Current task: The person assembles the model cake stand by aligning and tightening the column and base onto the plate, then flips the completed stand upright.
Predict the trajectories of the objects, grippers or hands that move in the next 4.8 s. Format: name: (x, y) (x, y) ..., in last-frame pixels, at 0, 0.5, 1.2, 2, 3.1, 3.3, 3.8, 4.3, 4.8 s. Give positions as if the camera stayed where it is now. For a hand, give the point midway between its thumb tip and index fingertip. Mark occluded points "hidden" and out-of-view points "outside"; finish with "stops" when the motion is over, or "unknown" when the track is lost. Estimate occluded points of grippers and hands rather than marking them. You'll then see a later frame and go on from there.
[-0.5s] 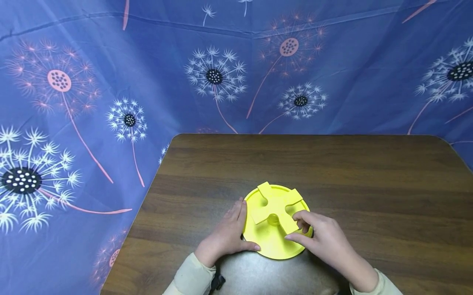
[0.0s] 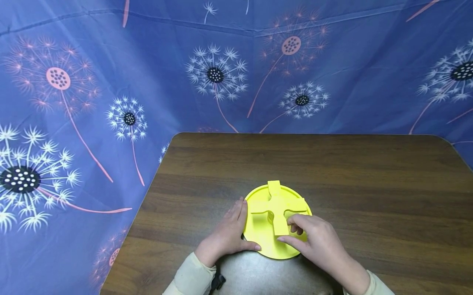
right hand: (289, 239) (302, 219) (308, 209) (306, 227) (296, 238) (295, 238) (294, 239) (312, 227) (310, 227)

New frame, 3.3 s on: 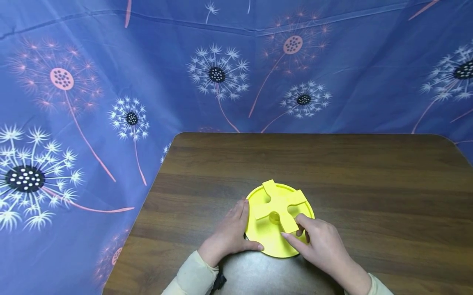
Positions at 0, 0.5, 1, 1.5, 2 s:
yellow cross-shaped base with column: (279, 203) (279, 204) (279, 203) (279, 203) (279, 189)
right hand: (296, 237) (295, 238) (314, 227) (311, 226) (319, 220)

